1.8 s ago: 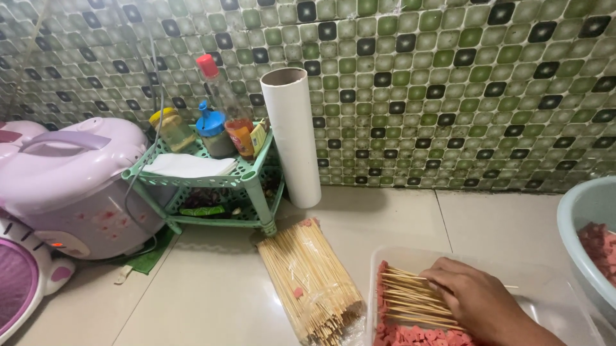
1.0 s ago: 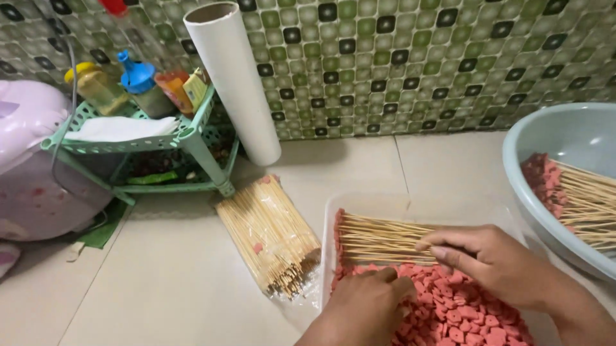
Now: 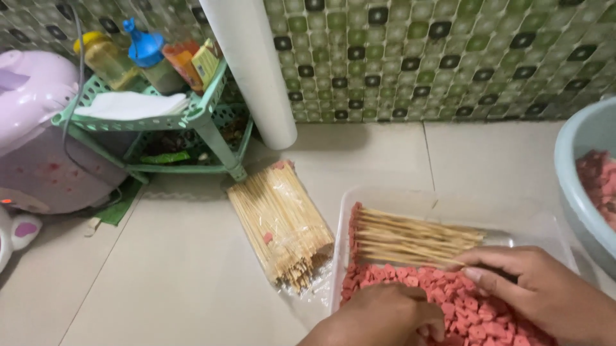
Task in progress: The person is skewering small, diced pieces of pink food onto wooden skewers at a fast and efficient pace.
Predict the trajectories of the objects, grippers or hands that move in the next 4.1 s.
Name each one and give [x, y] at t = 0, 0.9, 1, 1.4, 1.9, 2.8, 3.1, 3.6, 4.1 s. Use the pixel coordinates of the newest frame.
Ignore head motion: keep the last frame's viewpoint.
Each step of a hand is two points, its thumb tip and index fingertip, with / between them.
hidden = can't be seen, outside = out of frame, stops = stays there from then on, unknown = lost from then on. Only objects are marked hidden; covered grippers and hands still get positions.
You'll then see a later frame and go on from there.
single wooden skewer: [472, 268] [479, 234] [479, 234] [466, 241] [469, 237] [467, 238] [472, 243] [478, 245] [479, 246]
diced pink food piece: hidden [417, 227] [416, 225] [411, 212] [405, 212] [408, 209] [415, 214] [421, 221] [424, 222]
left hand: outside/[436, 343] [423, 232]/[428, 220] [421, 228]/[425, 216] [413, 214]/[416, 196] [408, 212]/[409, 198] [410, 216]/[408, 201] [418, 225]/[415, 212] [430, 235]/[422, 218] [418, 220]/[424, 216]
right hand: [468, 273]/[452, 270] [488, 245]/[469, 238] [487, 245]/[469, 239] [478, 251]/[466, 246] [488, 249]/[474, 247] stops

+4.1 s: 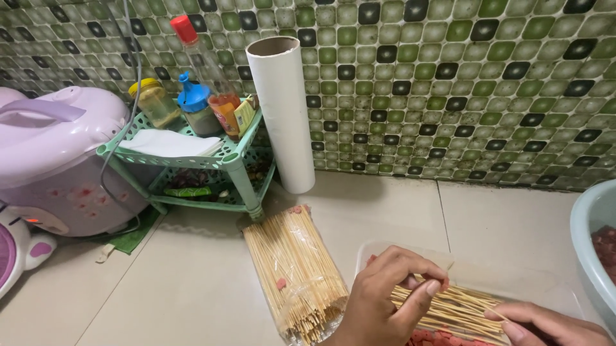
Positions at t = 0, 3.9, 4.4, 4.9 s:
single wooden skewer: [495, 312] [429, 273] [427, 275] hidden
diced pink food piece: [444, 285] [377, 255] [373, 256] [369, 257]
right hand: [505, 322]/[487, 315] [431, 281]/[425, 276] [437, 282]/[430, 278] [438, 289]/[429, 282]

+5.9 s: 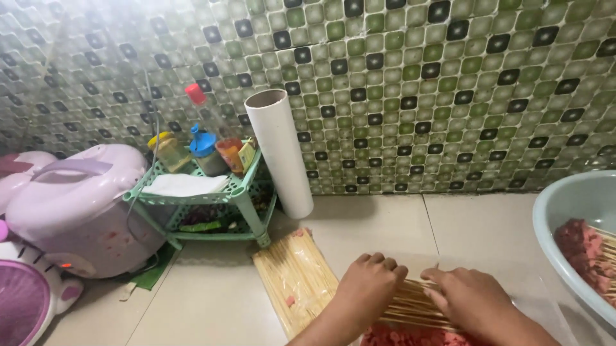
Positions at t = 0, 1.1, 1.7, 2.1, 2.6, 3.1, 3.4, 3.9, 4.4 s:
bunch of skewers tipped with pink food: [412, 300] [416, 304] [419, 302] [415, 296] [425, 287] [613, 240] outside outside outside
left hand: [389, 284]/[397, 278] [393, 288]/[394, 284] [390, 286]/[393, 282] [387, 260]/[393, 242] [379, 228]/[393, 212] [572, 171]/[595, 155] outside outside/[614, 283] [613, 301]/[589, 301]
right hand: [428, 292]/[424, 277] [430, 297]/[436, 297] [436, 293]/[438, 298] [437, 295]/[436, 300] [450, 293]/[455, 303] outside outside outside outside

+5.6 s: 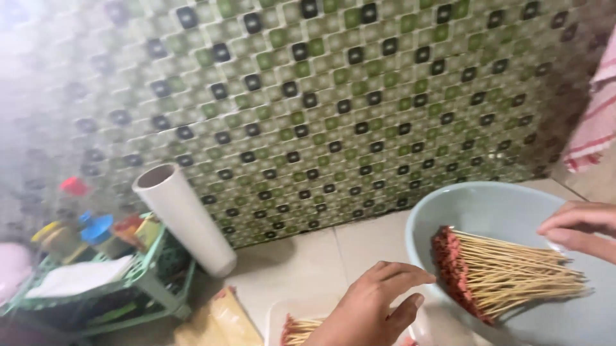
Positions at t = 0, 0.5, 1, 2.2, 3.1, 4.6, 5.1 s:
bunch of skewers tipped with pink food: hidden [313, 339] [314, 328] [302, 324] stops
left hand: [419, 297]/[434, 278] [299, 308]/[313, 296] [299, 312]/[312, 297] [280, 295]/[297, 291] [279, 295]/[297, 290] [275, 294]/[294, 288] [269, 292]/[291, 283]
right hand: [552, 235]/[538, 235] [417, 276]/[409, 273] [341, 313]/[339, 314] [345, 337]/[345, 335] [344, 338]/[349, 338] [339, 333]/[345, 332] [338, 324]/[340, 318]

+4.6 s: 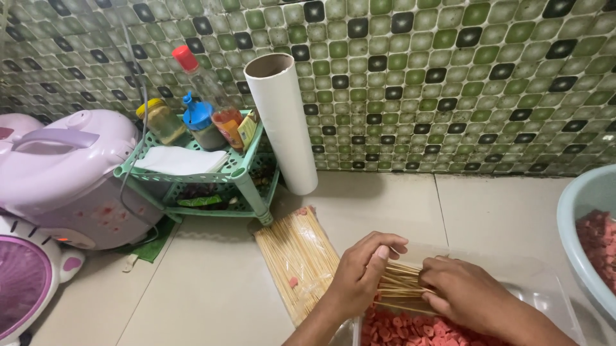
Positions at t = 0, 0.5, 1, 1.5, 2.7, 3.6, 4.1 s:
bunch of skewers tipped with pink food: [409, 282] [412, 284] [429, 280] [480, 270] outside outside outside
left hand: [386, 247]/[406, 245] [382, 244]/[402, 238] [375, 233]/[397, 213] [427, 220]/[453, 208] outside [590, 254]/[573, 268] [595, 256]/[576, 271]
right hand: [423, 296]/[430, 297] [424, 287]/[426, 281] [446, 280]/[447, 277] [492, 275]/[487, 281] outside outside outside

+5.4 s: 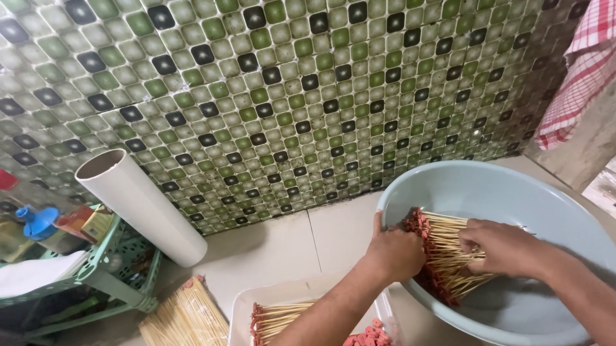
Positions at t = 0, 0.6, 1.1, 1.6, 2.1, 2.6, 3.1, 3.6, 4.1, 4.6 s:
bunch of skewers tipped with pink food: [456, 238] [469, 247] hidden hidden hidden hidden hidden hidden hidden hidden
bunch of skewers tipped with pink food: [287, 319] [287, 319] [287, 319] [286, 329] [293, 322] [298, 322] [298, 322] [305, 321] [308, 318] [304, 315]
left hand: [415, 248]/[408, 267] [376, 240]/[393, 227] [257, 303]/[277, 286] [270, 310]/[282, 296] [273, 307]/[284, 298] [274, 311]/[287, 298] [276, 311]/[289, 301] [292, 333]/[289, 323] [291, 328]/[288, 326] [264, 309]/[279, 291]
right hand: [475, 265]/[475, 259] [470, 198]/[470, 193] [319, 302]/[322, 301] [316, 332]/[315, 328] [324, 332]/[318, 331] [330, 335]/[314, 325] [326, 332]/[326, 324] [326, 335]/[325, 327] [334, 333]/[335, 328] [341, 337]/[339, 332]

